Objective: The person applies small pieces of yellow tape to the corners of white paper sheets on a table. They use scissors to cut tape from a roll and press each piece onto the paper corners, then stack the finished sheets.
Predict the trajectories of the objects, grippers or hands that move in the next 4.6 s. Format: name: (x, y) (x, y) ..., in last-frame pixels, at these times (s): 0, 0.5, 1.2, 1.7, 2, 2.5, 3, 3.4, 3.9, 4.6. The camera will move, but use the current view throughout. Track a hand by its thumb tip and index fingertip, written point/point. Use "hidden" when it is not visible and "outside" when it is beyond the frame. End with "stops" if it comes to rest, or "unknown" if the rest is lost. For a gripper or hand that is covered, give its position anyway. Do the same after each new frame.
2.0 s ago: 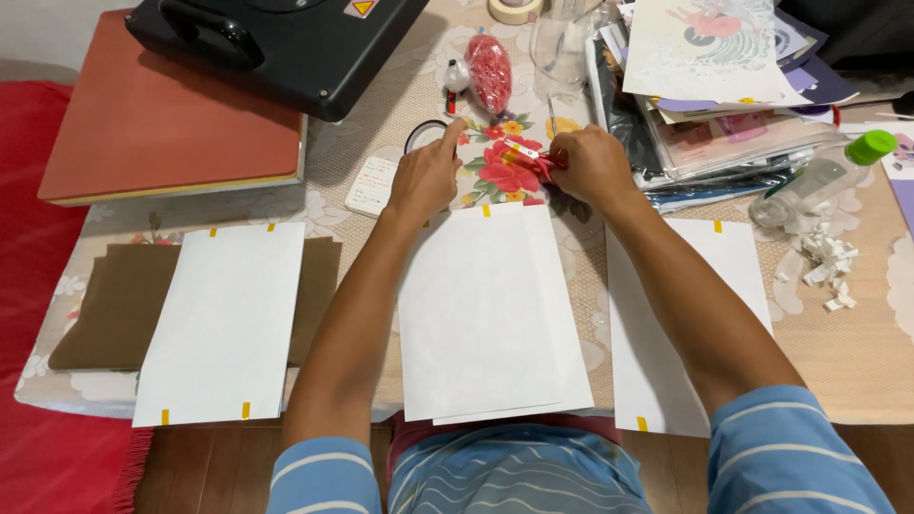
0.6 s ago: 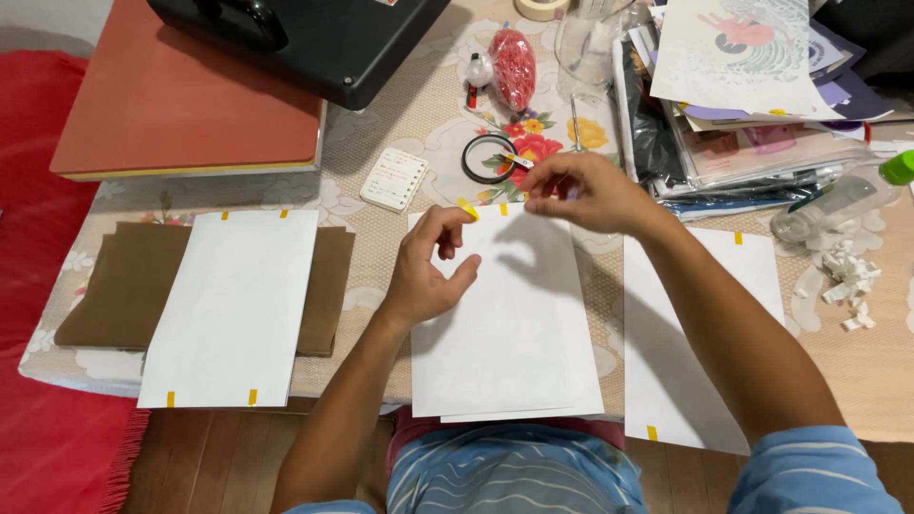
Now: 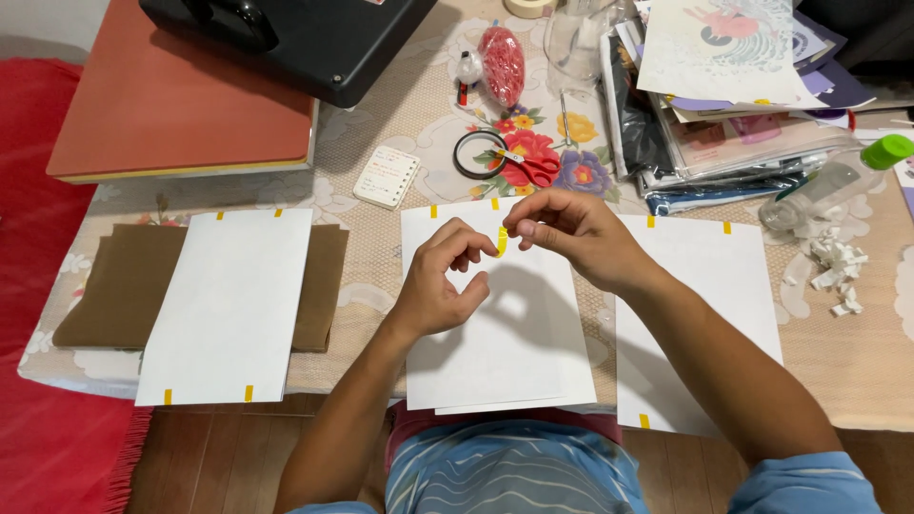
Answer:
piece of yellow tape: (501, 241) (513, 246) (548, 240) (612, 305) (611, 314) (651, 293) (664, 245) (740, 187) (698, 175) (545, 150)
white paper with yellow tape tabs: (497, 304) (497, 304) (497, 304) (490, 304) (494, 304) (446, 238) (523, 155) (554, 158) (532, 217) (546, 236)
left hand: (481, 275)/(494, 256) (486, 276)/(502, 255) (498, 269)/(511, 228) (468, 244)/(472, 195) (471, 253)/(468, 207) (395, 184)/(405, 130) (414, 259)/(385, 252) (460, 261)/(451, 270) (461, 231)/(451, 174) (505, 192)/(512, 156)
right hand: (521, 230)/(510, 220) (518, 243)/(516, 211) (558, 237)/(555, 208) (614, 321)/(625, 279) (612, 331)/(625, 290) (648, 313)/(691, 272) (674, 223)/(701, 124) (715, 130)/(713, 135) (644, 138)/(645, 141) (552, 178)/(575, 54)

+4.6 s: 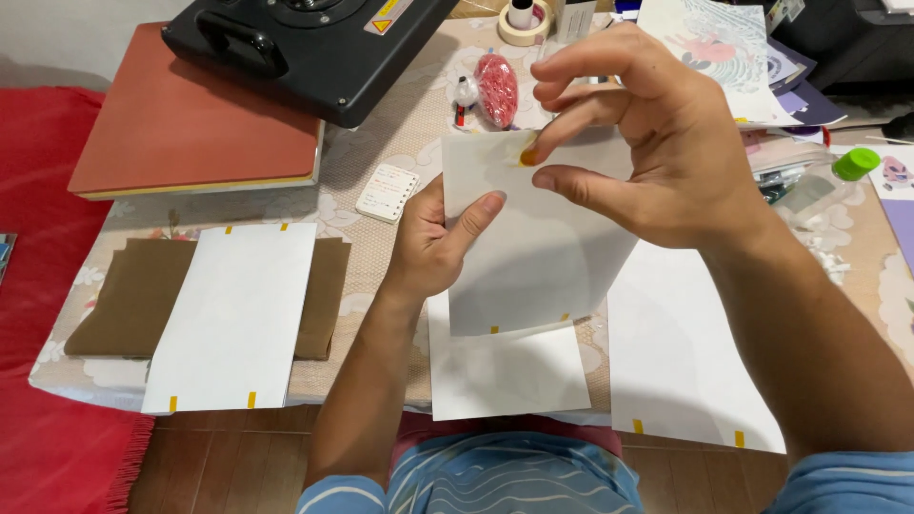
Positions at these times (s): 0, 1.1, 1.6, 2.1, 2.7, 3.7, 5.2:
piece of yellow tape: (526, 154) (522, 142) (540, 165) (553, 166) hidden (451, 220) (442, 223)
white paper with yellow tape tabs: (531, 236) (546, 245) (535, 243) (536, 240) (545, 236) (499, 315) (487, 320)
left hand: (494, 198)/(501, 166) (508, 207)/(514, 164) (513, 212)/(520, 189) (520, 215)/(516, 197) (523, 219)/(517, 212) (453, 259)/(445, 241) (445, 266)/(433, 241)
right hand: (533, 180)/(547, 70) (509, 140)/(546, 74) (533, 166)/(540, 150) (552, 170)/(548, 170) (545, 183)/(560, 177) (560, 261)/(567, 232) (506, 179)/(508, 174)

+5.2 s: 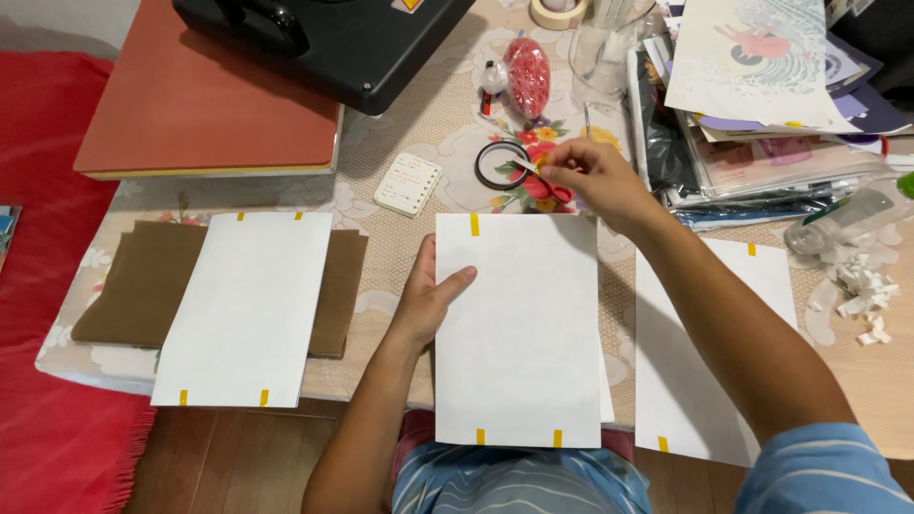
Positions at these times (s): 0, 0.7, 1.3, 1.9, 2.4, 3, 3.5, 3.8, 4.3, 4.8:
piece of yellow tape: (474, 224) (504, 215) (513, 215) (513, 221) (524, 231) (537, 226) (531, 207) (532, 198) (539, 178) (433, 82)
piece of yellow tape: (538, 166) (640, 216) (658, 220) (652, 212) (672, 223) (678, 228) (688, 211) (693, 200) (704, 180) (570, 22)
white paper with yellow tape tabs: (517, 328) (548, 318) (561, 321) (561, 319) (564, 327) (569, 326) (573, 318) (576, 308) (583, 289) (536, 175)
left hand: (476, 270)/(463, 243) (501, 264)/(483, 231) (510, 262)/(493, 230) (510, 258)/(494, 239) (518, 264)/(501, 248) (527, 263)/(515, 238) (523, 252)/(510, 226) (525, 247)/(513, 226) (528, 238)/(518, 199) (454, 134)/(433, 117)
right hand: (542, 179)/(544, 173) (614, 227)/(622, 210) (631, 234)/(637, 212) (634, 223)/(671, 175) (643, 217)/(639, 213) (647, 237)/(654, 226) (654, 213)/(644, 214) (646, 201)/(641, 191) (649, 192)/(667, 176) (623, 301)/(621, 271)

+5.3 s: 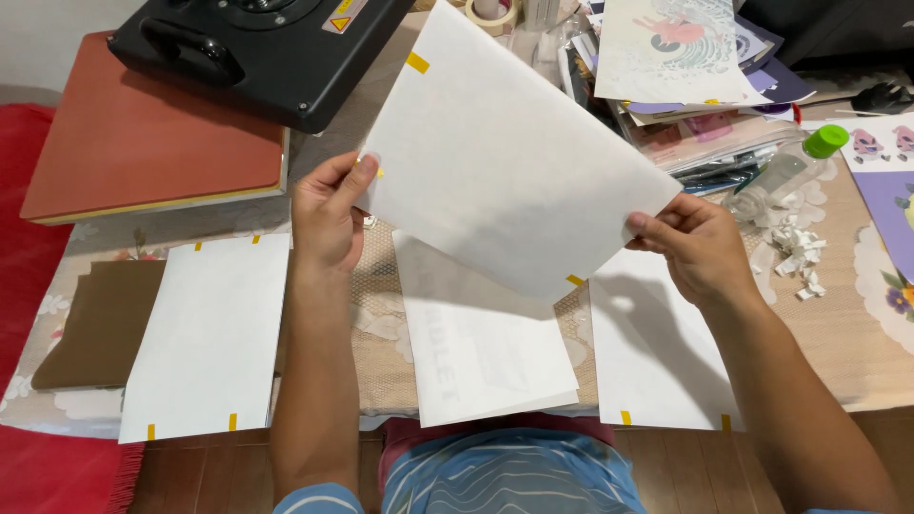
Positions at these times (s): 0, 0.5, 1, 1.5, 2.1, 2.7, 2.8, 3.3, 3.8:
piece of yellow tape: (574, 280) (622, 305) (642, 404) (598, 439) (658, 425) stops
piece of yellow tape: (583, 144) (688, 240) (749, 383) (701, 438) (740, 430) stops
white paper with yellow tape tabs: (507, 164) (559, 190) (648, 268) (641, 323) (685, 326) stops
left hand: (368, 158)/(366, 153) (424, 173)/(422, 171) (543, 180)/(537, 165) (583, 206)/(570, 202) (536, 175)/(535, 163) (435, 314)/(413, 282) (433, 304)/(411, 276) (463, 274)/(447, 221) (453, 251)/(453, 220)
right hand: (637, 220)/(641, 209) (671, 246)/(673, 252) (715, 385)/(706, 377) (676, 448)/(675, 435) (711, 457)/(712, 474) (544, 415)/(529, 377) (538, 409)/(533, 379) (546, 357)/(549, 318) (533, 223)/(532, 213)

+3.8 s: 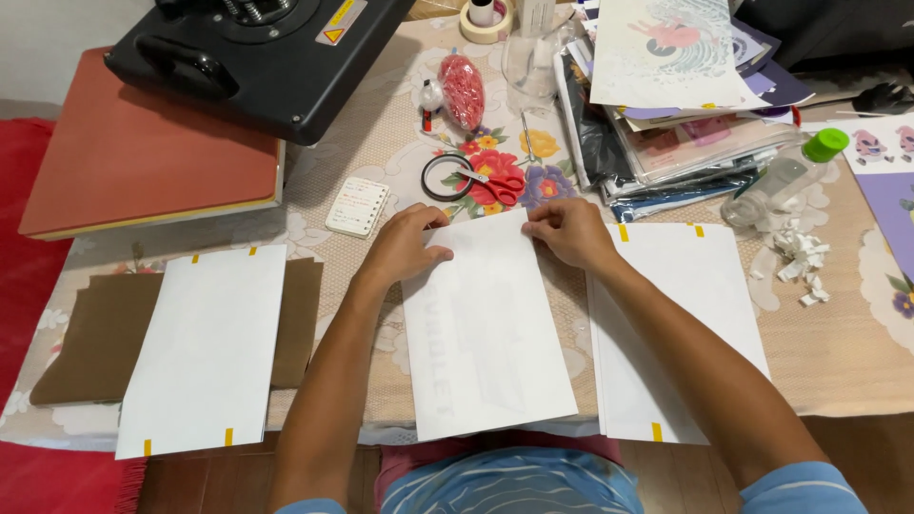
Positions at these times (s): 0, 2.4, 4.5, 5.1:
white sheet with faint Chevrolet print: (484, 321) (488, 325) (495, 322) (492, 300)
left hand: (447, 259)/(446, 227) (455, 276)/(446, 224) (468, 276)/(454, 224) (460, 245)/(450, 203)
right hand: (528, 229)/(527, 218) (862, 411)/(866, 408) (898, 342)/(883, 358) (898, 446)/(872, 445)

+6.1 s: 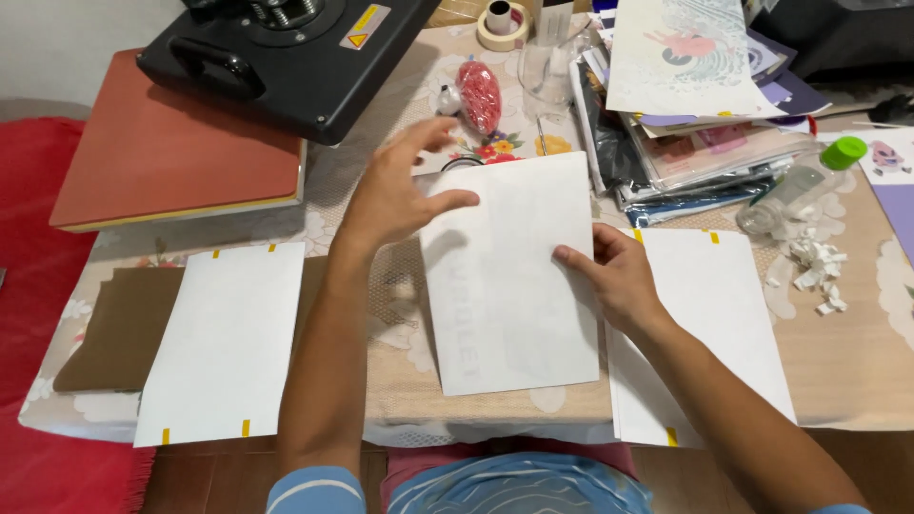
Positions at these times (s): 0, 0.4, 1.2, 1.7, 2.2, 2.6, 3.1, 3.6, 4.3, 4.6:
white sheet with faint Chevrolet print: (511, 274) (525, 253) (534, 248) (516, 260) (605, 267) (641, 304) (525, 278) (595, 324) (570, 304) (562, 303)
white sheet with faint gray picture: hidden hidden hidden hidden (493, 253) (432, 216) (259, 166) (488, 269) (471, 301) (453, 303)
left hand: (470, 202)/(452, 132) (439, 254)/(448, 236) (452, 261)/(456, 238) (464, 234)/(470, 214) (451, 208)/(446, 183) (340, 207)/(332, 183) (181, 232)/(143, 200) (388, 253)/(377, 232) (408, 288)/(393, 266) (391, 294)/(379, 269)
right hand: (549, 251)/(560, 233) (588, 234)/(598, 215) (606, 225)/(616, 215) (589, 238)/(564, 239) (602, 251)/(571, 246) (602, 263)/(585, 249) (588, 258)/(595, 232) (573, 287)/(584, 242) (594, 308)/(584, 274) (596, 301)/(596, 259)

